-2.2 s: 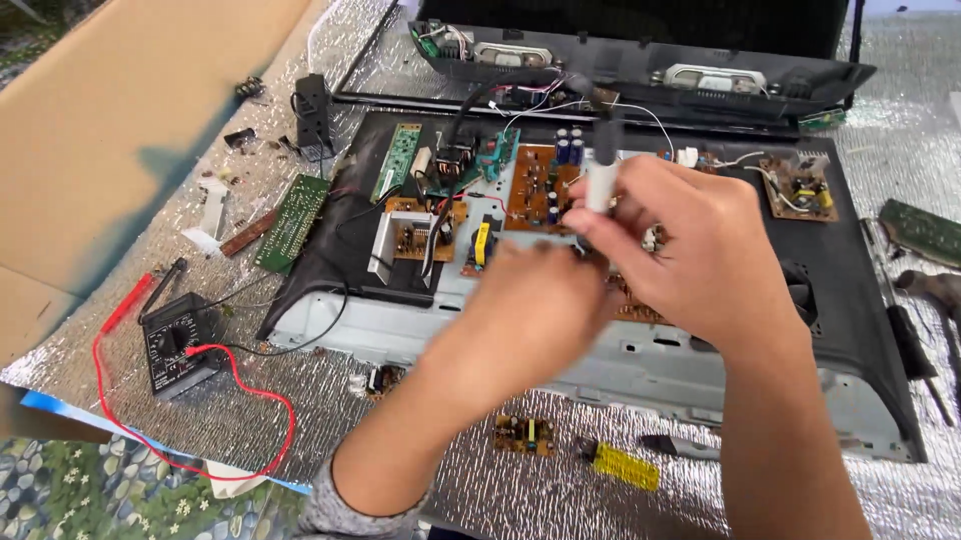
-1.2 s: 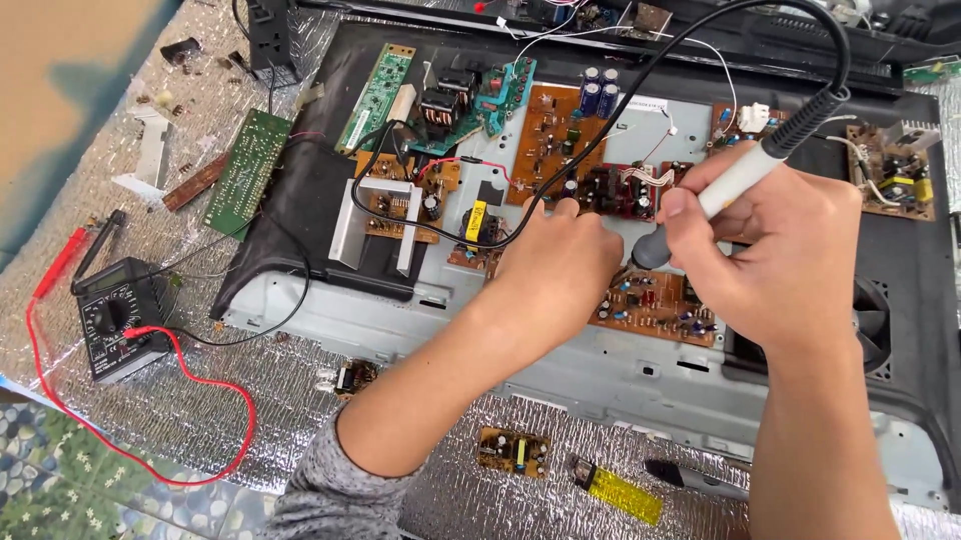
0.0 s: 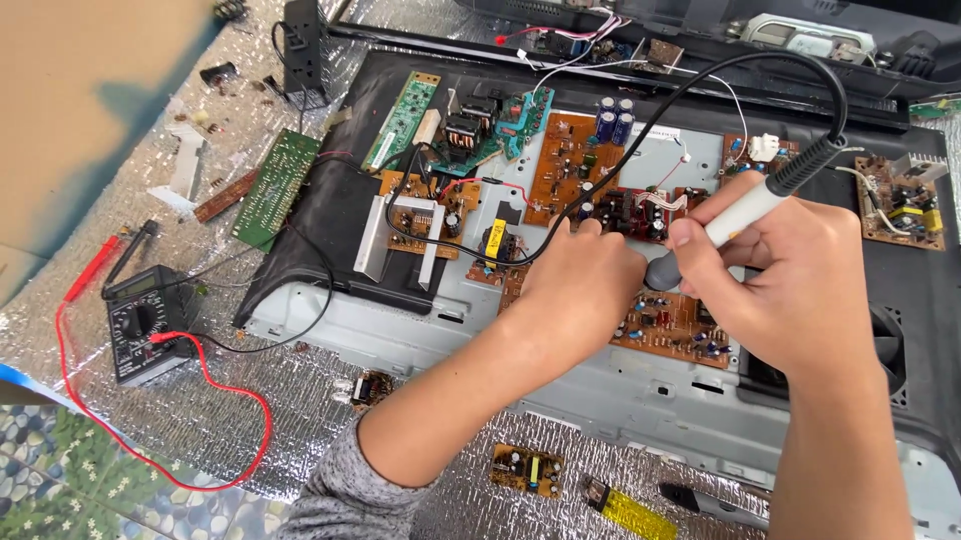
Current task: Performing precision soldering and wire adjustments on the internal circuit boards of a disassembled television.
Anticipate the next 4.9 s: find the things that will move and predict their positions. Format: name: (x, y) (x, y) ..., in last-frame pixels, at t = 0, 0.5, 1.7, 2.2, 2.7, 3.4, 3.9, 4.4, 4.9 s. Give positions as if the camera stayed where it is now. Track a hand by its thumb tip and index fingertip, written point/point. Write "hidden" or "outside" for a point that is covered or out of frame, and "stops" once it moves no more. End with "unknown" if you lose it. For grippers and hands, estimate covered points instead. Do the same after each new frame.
white and grey soldering iron: (742, 213) (740, 222) (913, 162) (860, 165) (847, 168) (837, 170) stops
left hand: (610, 281)/(606, 292) (604, 282)/(602, 293) (588, 285)/(597, 290) (585, 286)/(596, 292) (589, 284)/(598, 289) (594, 285)/(599, 293) (587, 288)/(597, 296) stops
right hand: (681, 235)/(697, 241) (687, 255)/(696, 241) (852, 159)/(875, 150) (813, 166)/(815, 164) (806, 167)/(812, 162) (796, 170)/(809, 160) stops

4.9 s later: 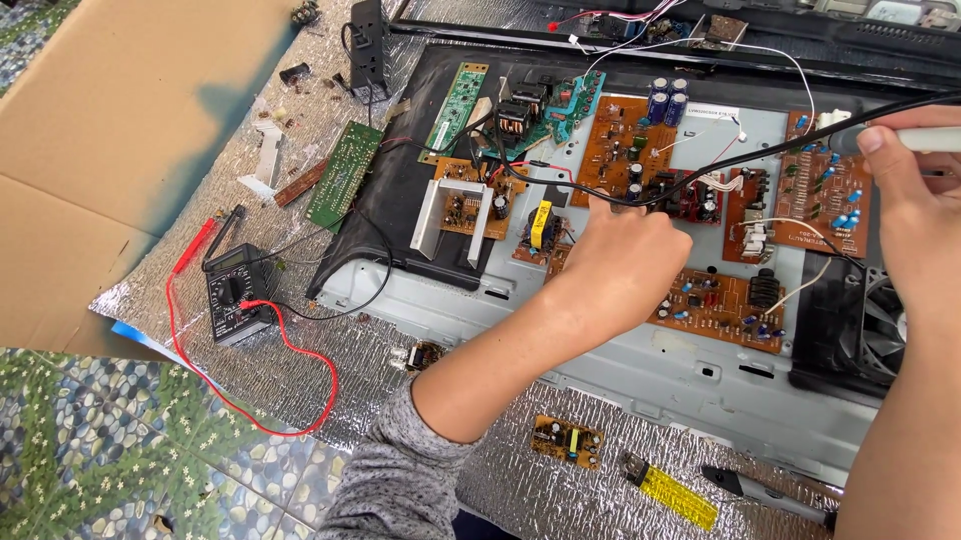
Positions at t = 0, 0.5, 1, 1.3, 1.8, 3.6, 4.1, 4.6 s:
white and grey soldering iron: (927, 139) (925, 140) (940, 136) (948, 135) (952, 133) outside outside outside
left hand: (637, 268)/(645, 275) (640, 267)/(649, 274) (641, 267)/(649, 277) (639, 264)/(647, 274) (637, 264)/(646, 271) (667, 274)/(668, 286) (644, 260)/(651, 268) (638, 262)/(646, 268)
right hand: (878, 139)/(890, 130) (878, 134)/(885, 131) (885, 139)/(905, 127) (888, 135)/(904, 125) (897, 133)/(905, 151) (911, 128)/(951, 129) outside (896, 185)/(948, 168)

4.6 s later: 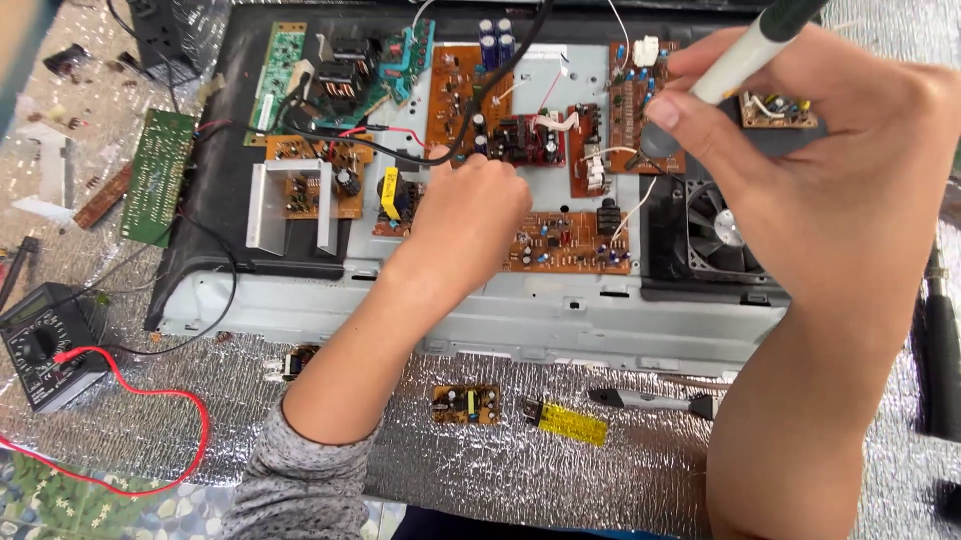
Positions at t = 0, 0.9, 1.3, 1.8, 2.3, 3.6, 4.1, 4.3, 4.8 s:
white and grey soldering iron: (731, 69) (736, 47) (760, 36) (792, 28) (767, 19) (749, 7) outside outside (789, 8)
left hand: (489, 213)/(498, 218) (495, 215)/(500, 221) (501, 223)/(505, 227) (499, 216)/(503, 226) (493, 206)/(501, 218) (502, 226)/(506, 227) (504, 228)/(502, 236) (503, 226)/(504, 234) (496, 226)/(504, 236)
right hand: (658, 95)/(690, 72) (676, 70)/(699, 43) (699, 59)/(730, 56) (719, 48)/(773, 85) (700, 43)/(728, 21) (687, 39)/(712, 9) (727, 25)/(755, 3) (731, 29)/(756, 5) (729, 33)/(753, 4)

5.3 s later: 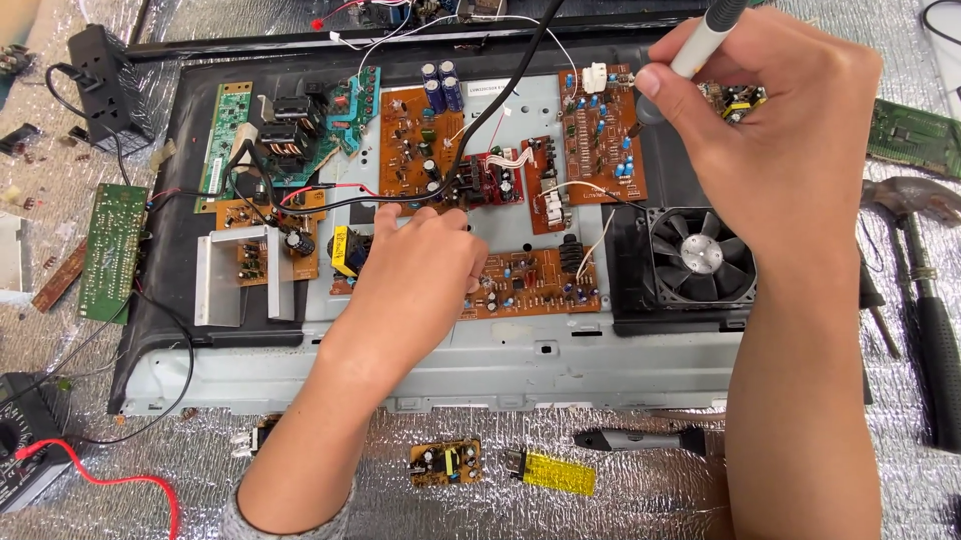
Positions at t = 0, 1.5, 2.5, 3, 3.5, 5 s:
white and grey soldering iron: (697, 51) (662, 71) (662, 66) (679, 59) stops
right hand: (644, 79)/(659, 54) (619, 87)/(641, 92) (613, 81)/(630, 51) (629, 75)/(648, 55) (628, 84)/(648, 83) (633, 80)/(646, 57)

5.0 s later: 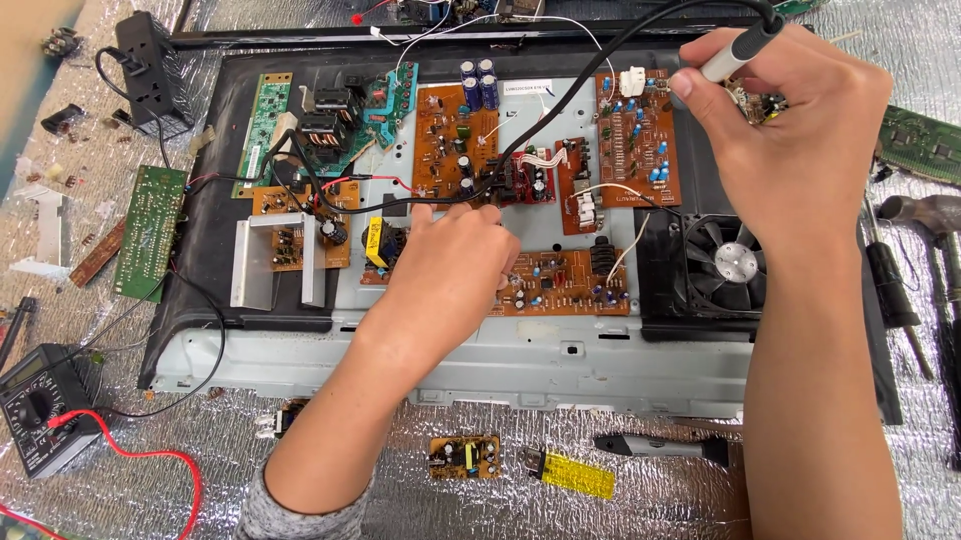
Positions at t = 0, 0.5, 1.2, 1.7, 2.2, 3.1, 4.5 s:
white and grey soldering iron: (721, 66) (718, 66) (698, 75) (704, 72) (703, 74) (666, 86) (669, 86)
right hand: (677, 81)/(692, 58) (674, 82)/(690, 54) (659, 88)/(670, 66) (659, 87)/(673, 60) (660, 86)/(675, 63) (631, 102)/(638, 75) (634, 105)/(648, 101)

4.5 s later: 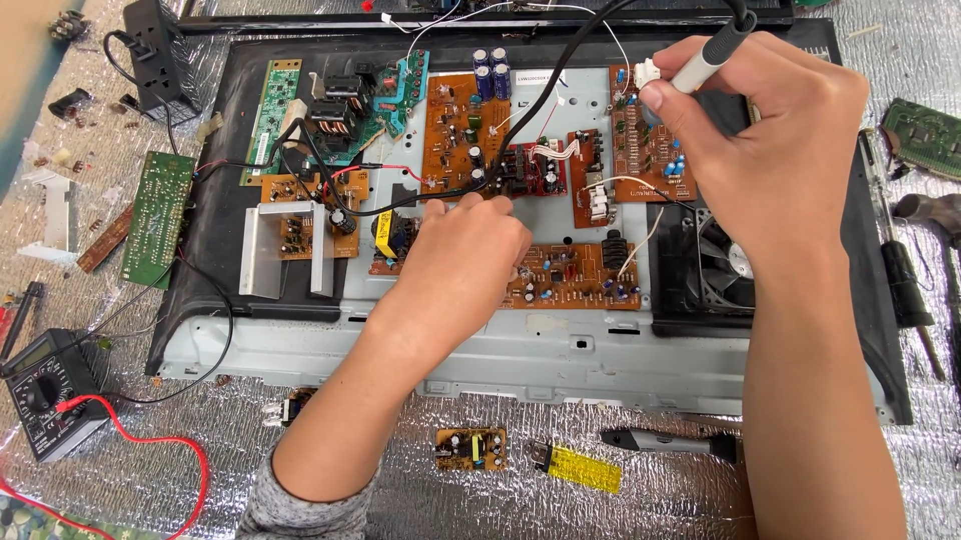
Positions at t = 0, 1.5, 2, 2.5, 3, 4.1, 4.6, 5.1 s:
white and grey soldering iron: (692, 73) (700, 73) (697, 73) (688, 77) (685, 70) (681, 70) (648, 92) (649, 90)
right hand: (655, 92)/(670, 88) (652, 103)/(668, 75) (647, 104)/(660, 73) (641, 108)/(655, 77) (639, 103)/(673, 109) (636, 100)/(662, 96) (621, 116)/(661, 129) (618, 117)/(663, 130)

